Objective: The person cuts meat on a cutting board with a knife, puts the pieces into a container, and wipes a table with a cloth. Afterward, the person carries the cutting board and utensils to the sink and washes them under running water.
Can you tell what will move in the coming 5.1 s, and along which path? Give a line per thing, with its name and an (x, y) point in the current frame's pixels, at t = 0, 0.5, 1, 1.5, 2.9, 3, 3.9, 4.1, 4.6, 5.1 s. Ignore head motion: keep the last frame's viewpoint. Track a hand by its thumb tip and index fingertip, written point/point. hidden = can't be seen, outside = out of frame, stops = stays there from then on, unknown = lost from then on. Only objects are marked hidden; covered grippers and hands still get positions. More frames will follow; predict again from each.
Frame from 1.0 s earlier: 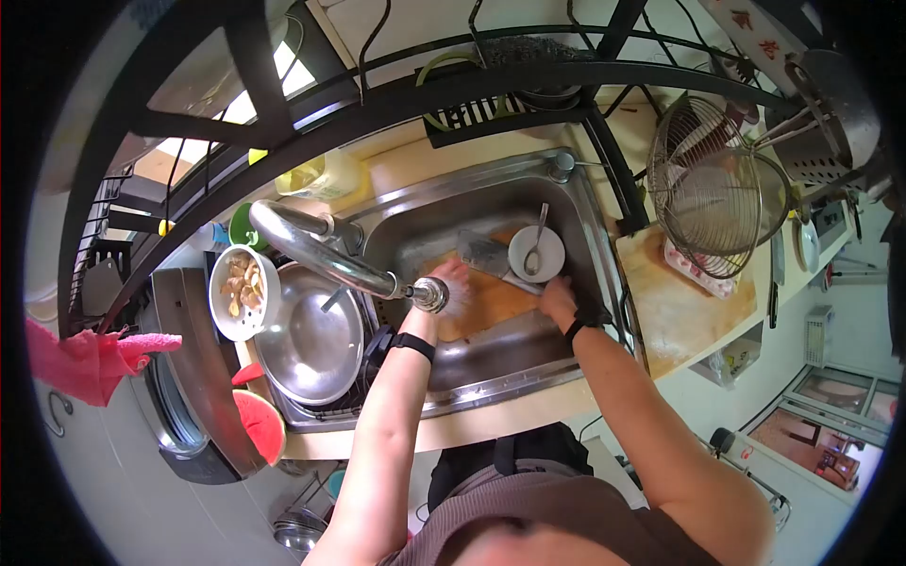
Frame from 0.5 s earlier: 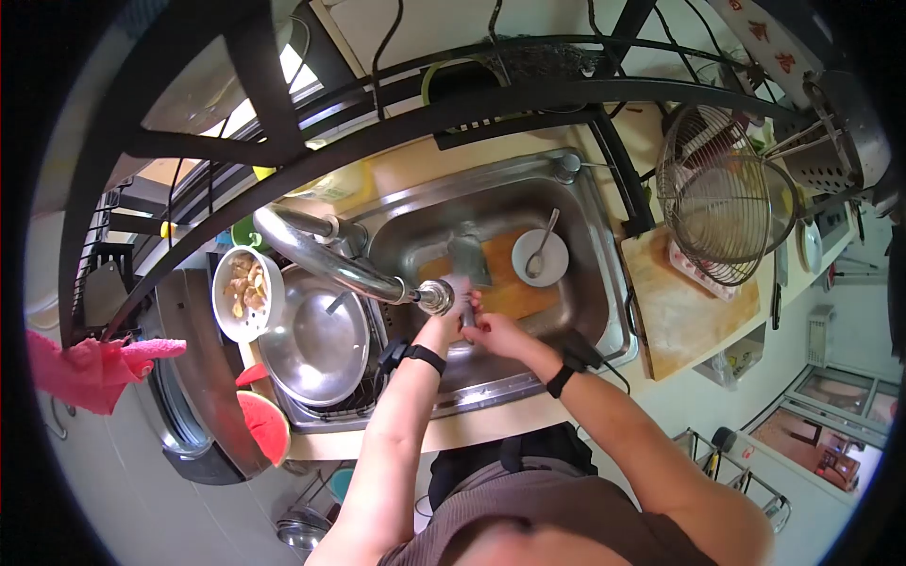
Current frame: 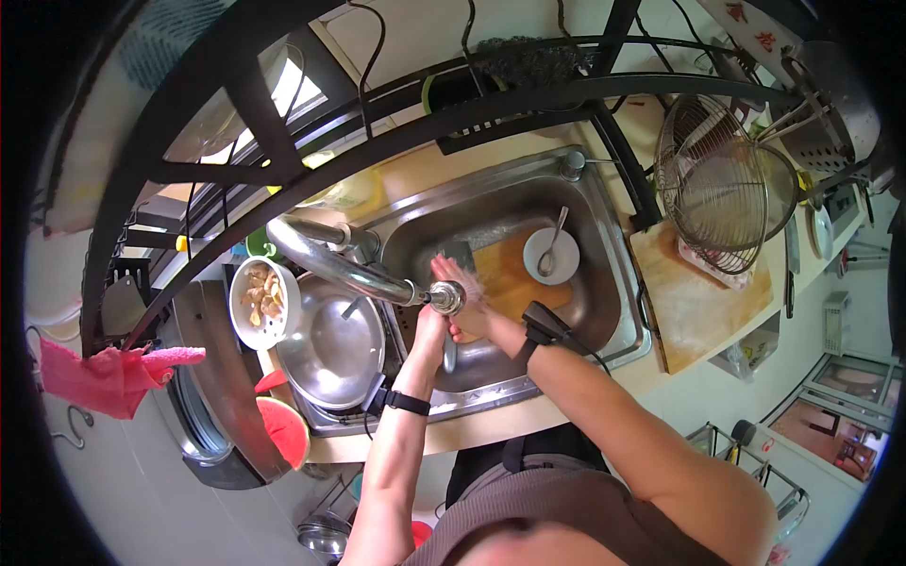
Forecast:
steel cleaver with metal handle: (456, 280) (467, 281) (468, 292) (477, 324) (66, 289) stops
yellow cloth: hidden hidden hidden hidden (760, 162) (760, 162) (760, 162) (760, 162) (760, 157) (780, 226)
left hand: (443, 292)/(453, 311) (463, 330)/(455, 324) (461, 335)/(456, 318) (433, 290)/(443, 289) (444, 341)/(453, 334) (444, 324)/(455, 318) (453, 262)/(471, 260) (450, 286)/(465, 287) (457, 274)/(474, 274) (533, 273)/(534, 272)
right hand: (441, 300)/(436, 261) (453, 296)/(443, 282) (481, 276)/(502, 244) (472, 332)/(461, 310) unknown

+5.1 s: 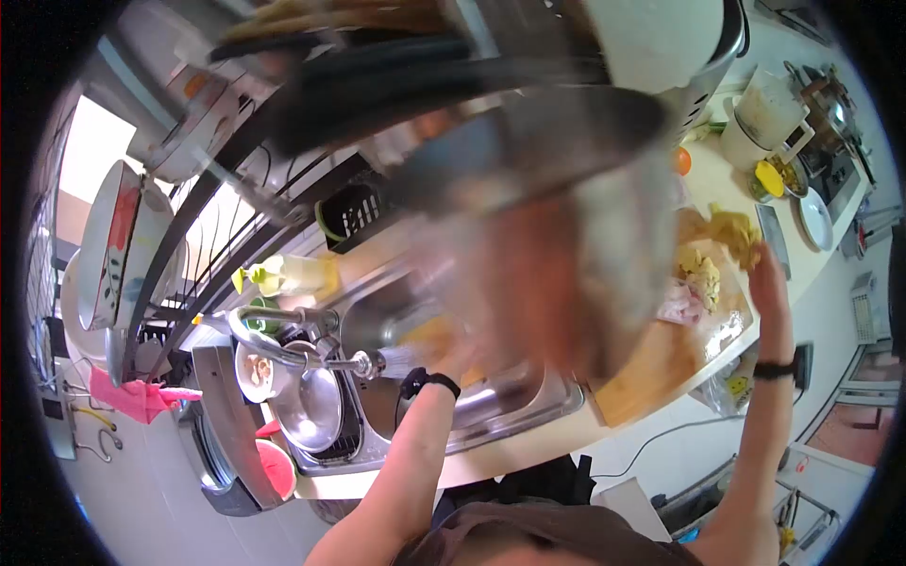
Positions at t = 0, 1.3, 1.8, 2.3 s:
yellow cloth: (733, 235) (418, 352) (429, 358) (412, 332)
left hand: (480, 335)/(484, 333) (386, 332)/(385, 321) (398, 352)/(383, 335) (404, 354)/(397, 330)
right hand: (757, 245)/(745, 241) (393, 385)/(392, 361) (410, 380)/(401, 371) (419, 351)/(413, 339)

